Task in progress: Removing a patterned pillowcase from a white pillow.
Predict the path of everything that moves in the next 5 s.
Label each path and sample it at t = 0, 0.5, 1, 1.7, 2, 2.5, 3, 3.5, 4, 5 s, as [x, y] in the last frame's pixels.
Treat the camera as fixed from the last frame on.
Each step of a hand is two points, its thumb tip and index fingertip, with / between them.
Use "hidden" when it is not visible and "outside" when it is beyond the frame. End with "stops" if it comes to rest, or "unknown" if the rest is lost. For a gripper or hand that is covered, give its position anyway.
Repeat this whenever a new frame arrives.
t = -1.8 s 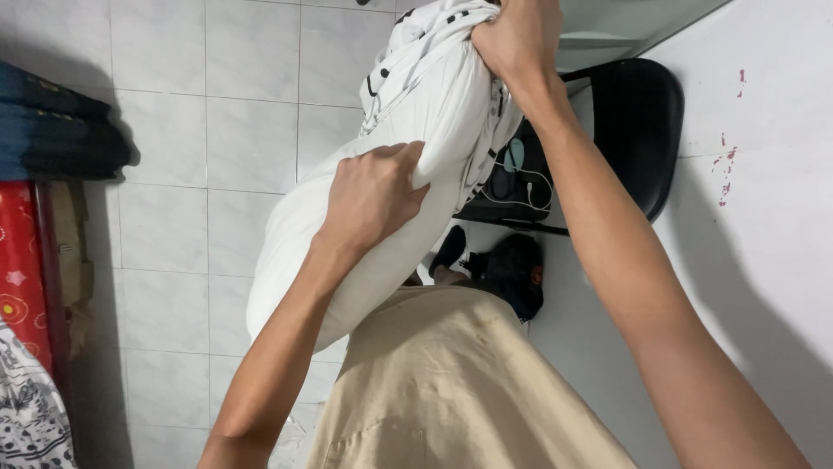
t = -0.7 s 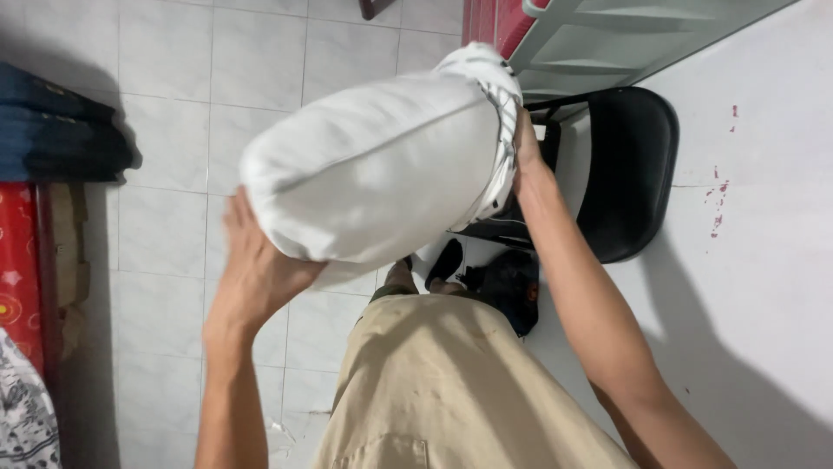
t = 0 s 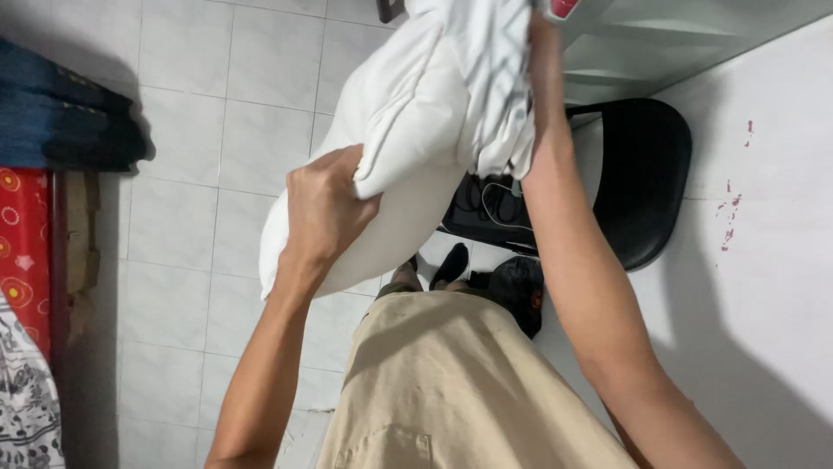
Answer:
white pillow: [377, 169] [395, 168] [523, 192] [554, 146] [547, 139] [534, 156] [520, 176] [520, 176] [520, 176] hidden
black-and-white patterned pillowcase: [497, 85] [680, 146] [665, 246] [653, 195] [626, 184] [615, 166] [630, 76] [606, 95] [606, 95] hidden
left hand: [375, 180]/[364, 159] [377, 175]/[384, 157] [545, 178]/[550, 162] [607, 92]/[615, 59] [575, 119]/[593, 80] [568, 125]/[583, 89] [537, 99]/[526, 66] [519, 105]/[506, 65] [386, 64]/outside unknown
right hand: [532, 14]/[495, 23] [739, 135]/[709, 107] [697, 234]/[671, 215] [639, 203]/[646, 197] [609, 201]/[612, 191] [590, 185]/[589, 179] [570, 127]/[609, 101] [603, 113]/[598, 88] [529, 26]/outside unknown

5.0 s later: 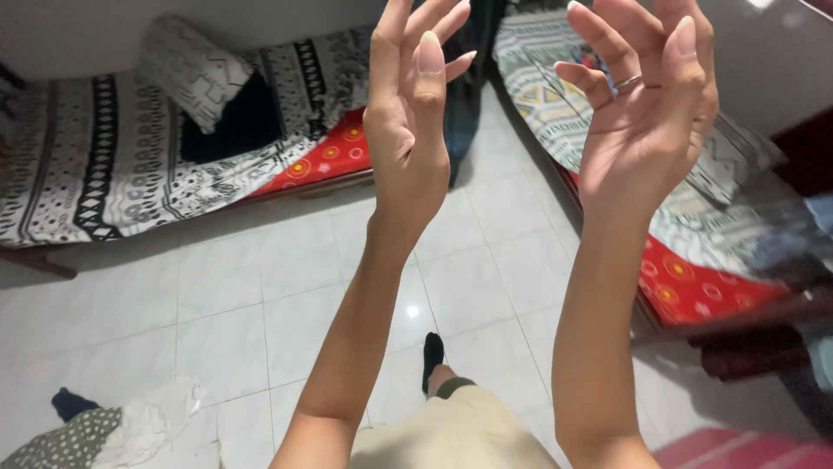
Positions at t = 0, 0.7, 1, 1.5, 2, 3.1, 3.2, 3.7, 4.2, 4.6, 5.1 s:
white pillowcase with black geometric lines: [195, 68] [195, 68] [195, 68] [195, 68] [195, 68] [181, 70] [191, 72] [193, 69] [180, 74] [164, 53] [242, 75]
left hand: [426, 59]/outside outside [29, 10]/outside outside outside [223, 117]/[207, 111] [234, 124]/[231, 125] [216, 121]/[218, 121] [217, 111]/[219, 110] [178, 128]/[203, 132] [201, 147]/[225, 156]
right hand: [688, 53]/[652, 3] outside outside outside outside [209, 91]/[209, 83] [215, 93]/[216, 86] [233, 100]/[233, 98] [232, 101]/[228, 106] [202, 54]/[203, 54] [245, 74]/[249, 82]

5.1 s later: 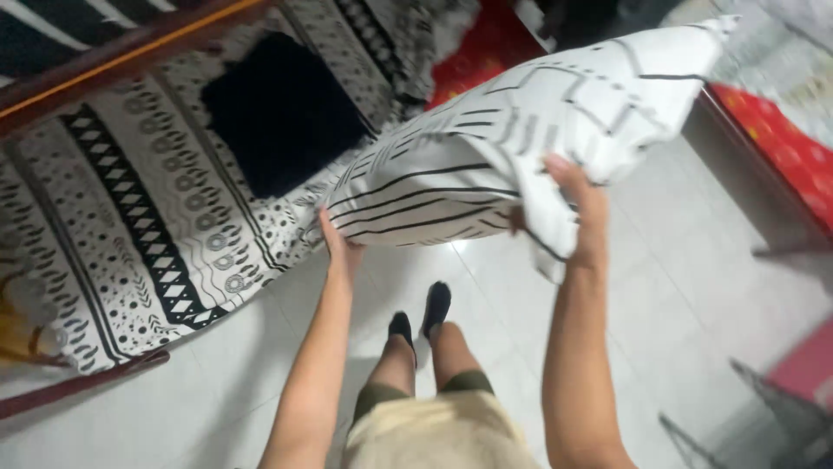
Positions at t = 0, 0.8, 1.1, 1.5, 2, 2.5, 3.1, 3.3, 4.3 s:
white pillowcase with black geometric lines: [508, 150] [737, 249] outside outside outside outside outside outside outside
left hand: [330, 210]/[349, 205] outside outside outside outside outside outside outside outside
right hand: [564, 166]/[543, 167] [718, 416]/[713, 419] outside outside outside outside outside outside outside

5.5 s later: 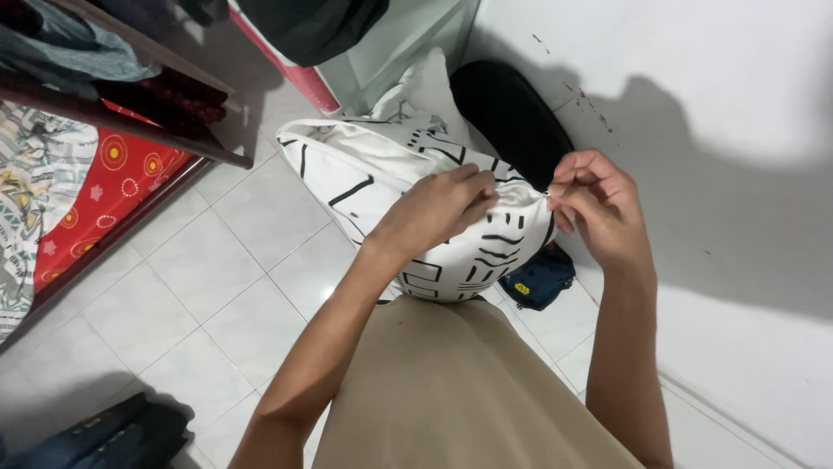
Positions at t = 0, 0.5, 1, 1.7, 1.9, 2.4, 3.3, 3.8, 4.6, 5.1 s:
white pillowcase with black geometric lines: [429, 215] [436, 226] [428, 241] [419, 255] [409, 255] [392, 259] [398, 258] [399, 272] [484, 352] [447, 285]
white pillow: hidden [478, 177] [471, 193] [449, 198] [456, 198] [445, 210] [386, 194] [383, 234] [439, 294] [370, 241]
left hand: [492, 201]/[484, 191] [465, 190]/[482, 177] [483, 245]/[483, 171] [451, 221]/[457, 188] [455, 203]/[454, 176] [460, 173]/[446, 173] [289, 189]/[291, 181] [287, 222]/[287, 215] [342, 309]/[267, 275] [377, 280]/[303, 253]
right hand: [560, 191]/[560, 177] [595, 202]/[592, 192] [542, 205]/[547, 191] [527, 187]/[516, 193] [492, 205]/[494, 197] [473, 217]/[484, 189] [363, 220]/[398, 169] [355, 230]/[385, 223] [402, 295]/[417, 270] [439, 218]/[464, 157]

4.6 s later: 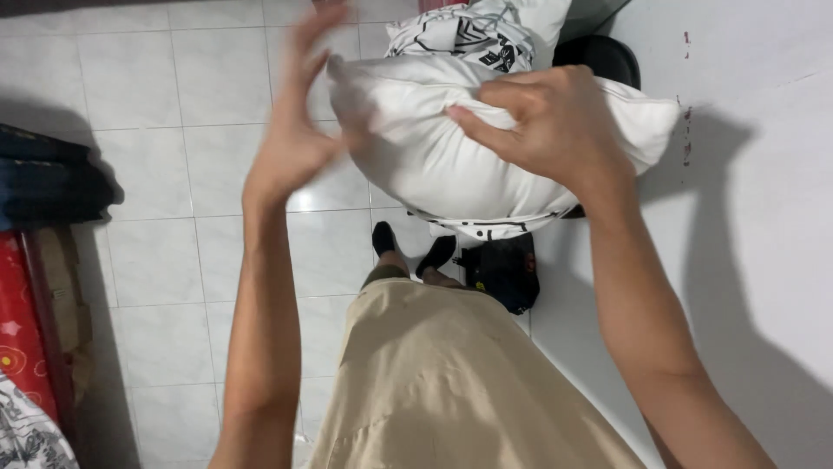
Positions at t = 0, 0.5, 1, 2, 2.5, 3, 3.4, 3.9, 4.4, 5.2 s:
white pillowcase with black geometric lines: [488, 227] [469, 183] [452, 162] [525, 123] [454, 205] [394, 185] [441, 179] [411, 182] [393, 168] [422, 248]
white pillow: [488, 143] [433, 91] [375, 85] [407, 138] [392, 110] [494, 92] [570, 92] [554, 113] [538, 117] [492, 76]
left hand: [375, 117]/[332, 27] [415, 129]/[364, 57] [454, 118]/[412, 23] [396, 153]/[384, 86] [470, 99]/[446, 33] [357, 61]/[380, 113] [444, 104]/[441, 92] [394, 150]/[394, 121] [397, 173]/[390, 128] [465, 94]/[449, 54]
right hand: [458, 115]/[484, 107] [510, 110]/[577, 64] [443, 155]/[504, 101] [532, 151]/[540, 129] [475, 135]/[494, 102] [552, 111]/[632, 39] [479, 104]/[517, 63] [540, 123]/[542, 113] [625, 84]/[655, 84] [584, 119]/[602, 113]

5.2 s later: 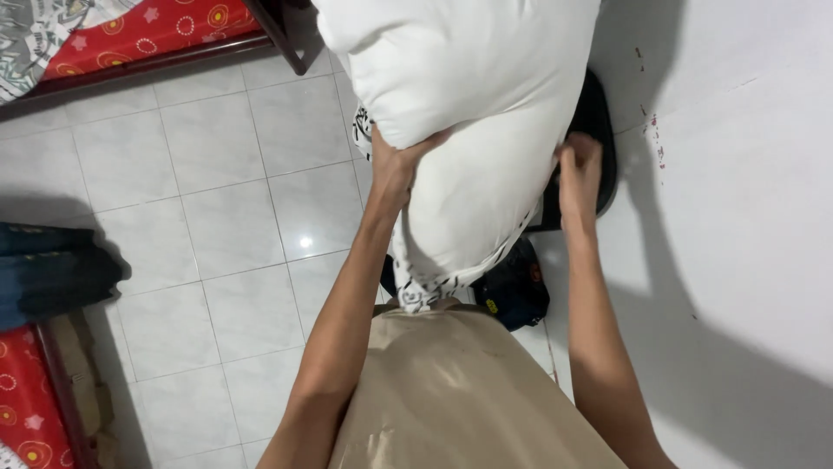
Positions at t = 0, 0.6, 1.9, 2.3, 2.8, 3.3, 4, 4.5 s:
white pillowcase with black geometric lines: [429, 284] [371, 315] [395, 84] [540, 96] [589, 200] [563, 211] [588, 147] [676, 2]
white pillow: [469, 117] [302, 138] [342, 249] [348, 212] [200, 189] [477, 124] [510, 122] [514, 116]
left hand: [446, 138]/[425, 103] [266, 194]/[267, 165] [394, 219]/[376, 196] [299, 266]/[288, 237] [200, 234]/[192, 238] [415, 199]/[408, 186] [471, 154]/[438, 141] [472, 148]/[442, 134]
right hand: [561, 139]/[576, 130] [423, 174]/[416, 169] [454, 66]/[429, 25] [589, 45]/[583, 35] [632, 180]/[614, 172] [585, 181]/[569, 177] [564, 128]/[577, 113] outside

